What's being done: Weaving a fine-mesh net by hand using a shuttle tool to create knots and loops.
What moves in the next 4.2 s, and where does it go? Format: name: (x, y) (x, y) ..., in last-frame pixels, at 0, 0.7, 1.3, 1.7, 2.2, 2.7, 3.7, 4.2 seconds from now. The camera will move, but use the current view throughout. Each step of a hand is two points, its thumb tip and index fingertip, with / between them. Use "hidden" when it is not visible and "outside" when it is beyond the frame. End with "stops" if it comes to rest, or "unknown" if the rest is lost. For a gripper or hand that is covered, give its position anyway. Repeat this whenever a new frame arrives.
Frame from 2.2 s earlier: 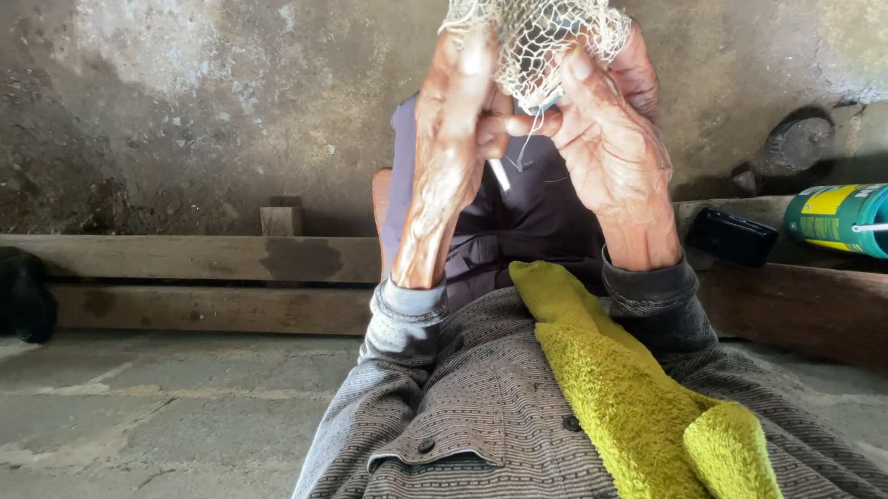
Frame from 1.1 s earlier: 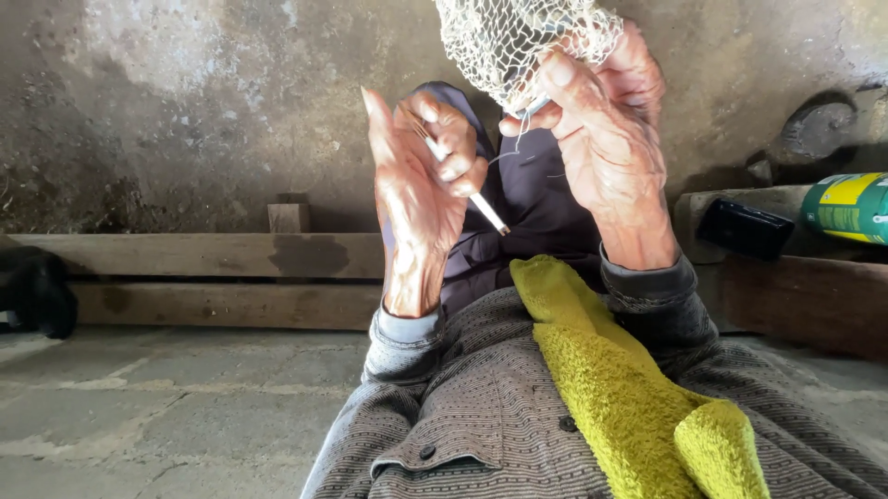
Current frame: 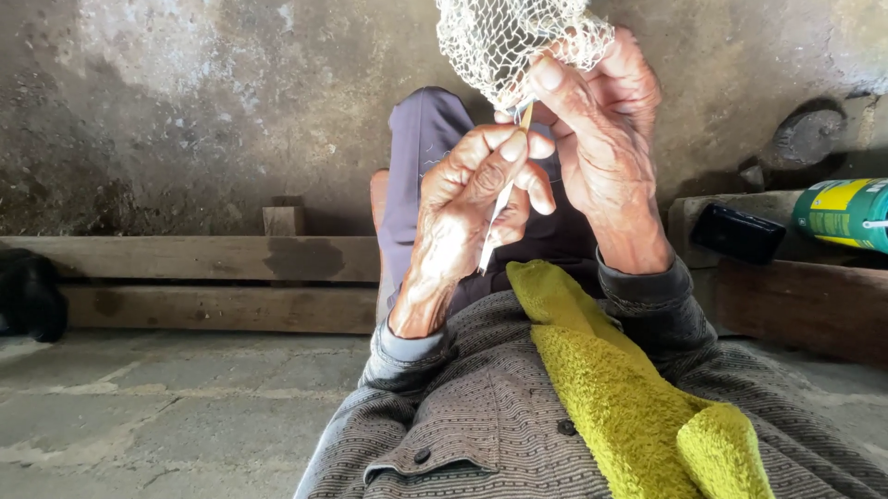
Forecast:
white fine-mesh net: (516, 42) (513, 53) (513, 42) (518, 45) (496, 55) (482, 76) (493, 72) (507, 50)
thread-wound netting shuttle: (504, 191) (506, 186) (544, 174) (572, 173) (550, 178) (491, 135) (461, 60) (466, 106)
left hand: (514, 146)/(543, 148) (497, 126)/(520, 119) (515, 140)/(500, 125) (473, 117)/(490, 111) (476, 109)/(489, 90) (450, 75)/(464, 58) (411, 31)/(433, 36) (477, 114)/(487, 97)
right hand: (542, 67)/(558, 59) (519, 102)/(537, 93) (541, 76)/(550, 77) (549, 80)/(546, 43) (524, 100)/(526, 85) (508, 126)/(519, 98) (507, 111)/(520, 104) (526, 87)/(541, 82)

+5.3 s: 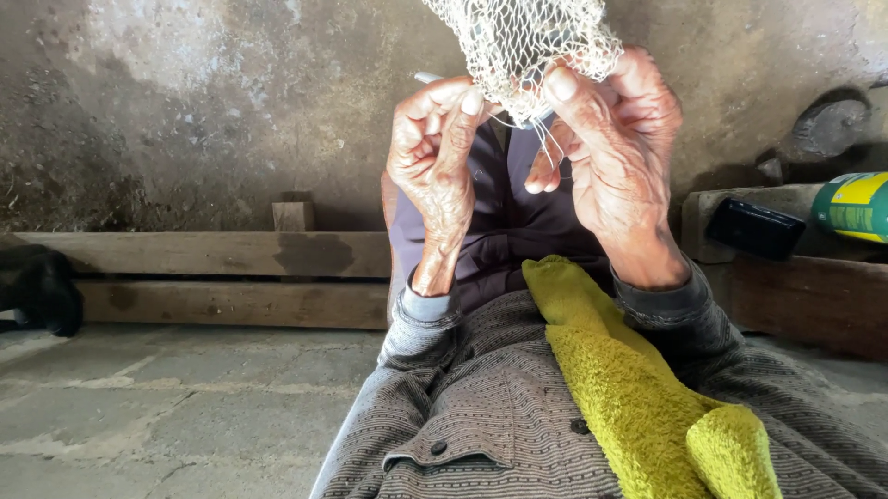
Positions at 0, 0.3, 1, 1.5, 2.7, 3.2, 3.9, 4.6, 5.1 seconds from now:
white fine-mesh net: (527, 49) (528, 50) (526, 48) (521, 33) (485, 33) (478, 34) (519, 21) (521, 21) (527, 31)
thread-wound netting shuttle: (461, 91) (459, 88) (431, 75) (436, 74) (443, 55) (441, 104) (461, 115) (486, 130) (424, 200)
left hand: (470, 106)/(458, 90) (488, 111)/(456, 107) (486, 109)/(431, 71) (495, 106)/(448, 79) (528, 124)/(539, 81) (498, 117)/(500, 98) (504, 115)/(492, 95) (476, 169)/(485, 146) (355, 134)/(366, 116)
right hand: (556, 85)/(573, 91) (548, 85)/(560, 85) (548, 82)/(582, 78) (536, 66)/(556, 51) (574, 45)/(505, 55) (518, 66)/(505, 48) (549, 52)/(558, 35) (541, 56)/(551, 47) (554, 63)/(577, 52)

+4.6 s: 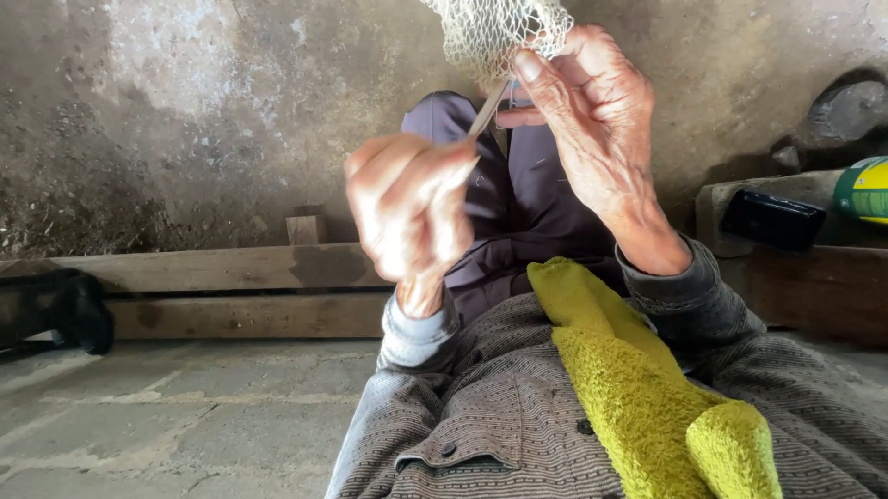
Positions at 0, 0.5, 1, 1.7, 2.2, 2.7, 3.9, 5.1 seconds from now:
white fine-mesh net: (499, 33) (505, 42) (523, 40) (521, 29) (515, 35) (517, 36) (545, 36) (526, 16)
thread-wound netting shuttle: (465, 141) (415, 210) (464, 194) hidden hidden hidden hidden (460, 205)
left hand: (455, 179)/(467, 156) (345, 151)/(355, 134) (516, 154)/(495, 136) (530, 173)/(531, 170) (568, 230)/(564, 219) (584, 256)/(585, 238) (577, 313)/(570, 298) (435, 111)/(516, 99)
right hand: (521, 65)/(531, 55) (534, 71)/(554, 59) (553, 51)/(572, 47) (553, 33)/(552, 1) (562, 29)/outside (584, 19)/outside (636, 1)/outside (560, 60)/(558, 16)

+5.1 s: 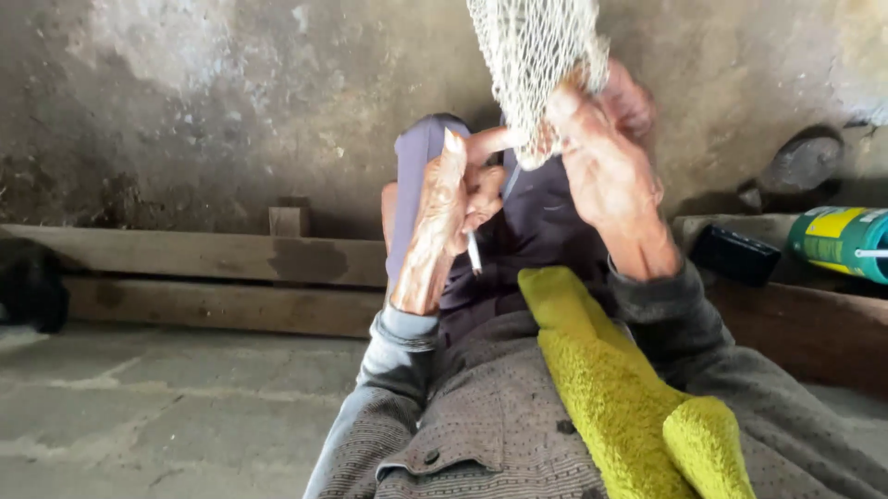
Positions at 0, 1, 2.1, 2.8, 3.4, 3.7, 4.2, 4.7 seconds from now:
white fine-mesh net: (538, 67) (512, 26) (512, 86) (506, 99) stops
thread-wound netting shuttle: (465, 222) (472, 220) hidden hidden hidden (398, 142) stops
left hand: (451, 138)/(523, 133) (434, 129)/(462, 152) (479, 106)/(473, 81) (471, 103)/(462, 78) (455, 84)/(457, 71) (449, 82)/(454, 67) (449, 80)/(451, 63) (457, 82)/(460, 70)
right hand: (564, 106)/(565, 71) (594, 52)/outside (549, 109)/(526, 78) (524, 117)/(524, 100) (501, 130)/(503, 93) (511, 138)/(509, 89) (516, 142)/(514, 94) (521, 142)/(519, 86)

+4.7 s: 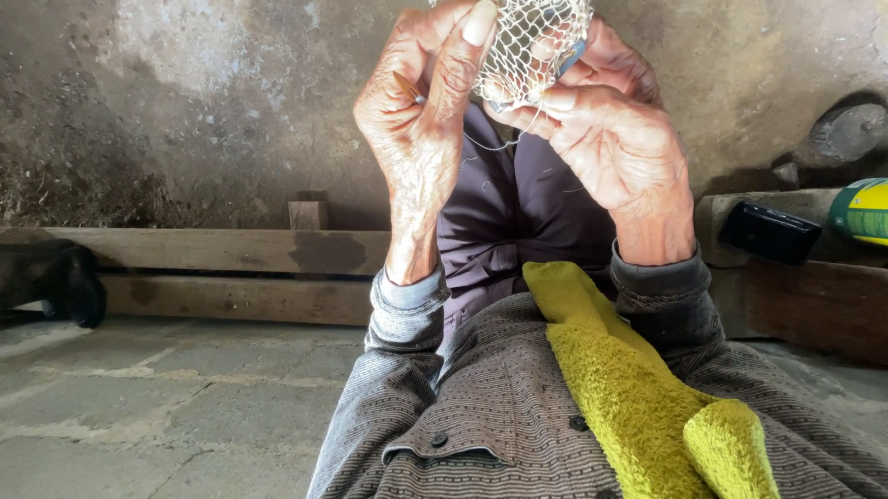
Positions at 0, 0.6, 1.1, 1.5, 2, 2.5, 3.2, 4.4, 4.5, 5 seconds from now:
white fine-mesh net: (527, 44) (536, 41) (508, 29) (519, 33) (535, 29) (526, 35) (525, 35) (516, 36) (523, 38) (522, 45)
thread-wound netting shuttle: (415, 96) (422, 93) (411, 137) (443, 149) (435, 155) (510, 138) (518, 123) (493, 116) (489, 123) (399, 257)
left hand: (479, 26)/(482, 12) (495, 29)/(495, 15) (358, 90)/(414, 116) (369, 93)/(445, 128) (424, 120)/(467, 125) (521, 146)/(498, 122) (526, 127)/(504, 130) (521, 98)/(513, 79) (511, 97)/(509, 81) (271, 272)/(272, 258)
right hand: (545, 101)/(545, 34) (552, 57)/(558, 23) (545, 54)/(556, 16) (549, 51)/(560, 21) (560, 55)/(582, 27) (556, 51)/(569, 0) (551, 49)/(569, 33) (525, 95)/(554, 71) (521, 95)/(556, 69) (536, 82)/(586, 62)

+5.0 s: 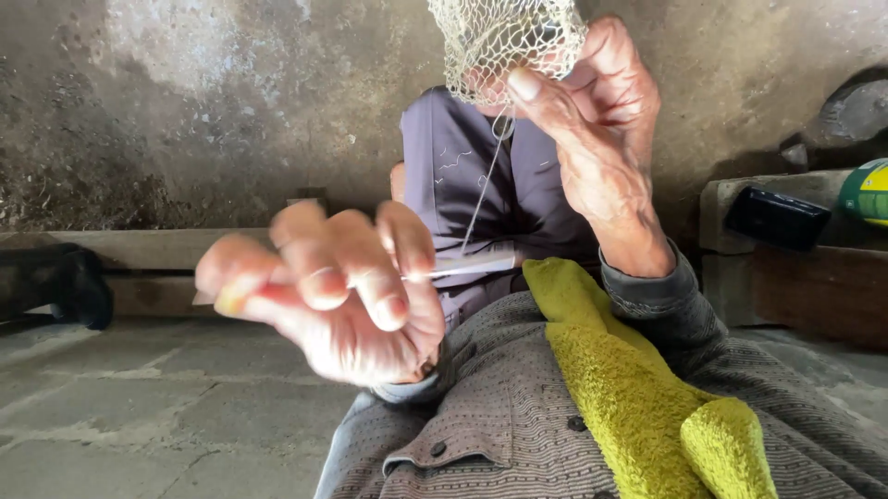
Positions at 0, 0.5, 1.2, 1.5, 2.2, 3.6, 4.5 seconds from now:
white fine-mesh net: (505, 44) (502, 58) (512, 62) (505, 62) (491, 61) (484, 59) (473, 57)
thread-wound netting shuttle: (375, 280) (498, 240) (518, 242) (550, 249) (546, 256) (401, 93) (408, 117)
left hand: (241, 301)/(233, 295) (477, 214)/(494, 209) (528, 240)/(542, 231) (565, 253)/(580, 243) (560, 258)/(573, 248) (452, 62)/(453, 50) (460, 65)/(446, 53)
right hand: (522, 83)/(573, 61) (539, 83)/(558, 73) (528, 95)/(551, 50) (506, 80)/(533, 35) (496, 50)/(514, 21) (474, 53)/(492, 34) (502, 48)/(520, 20)

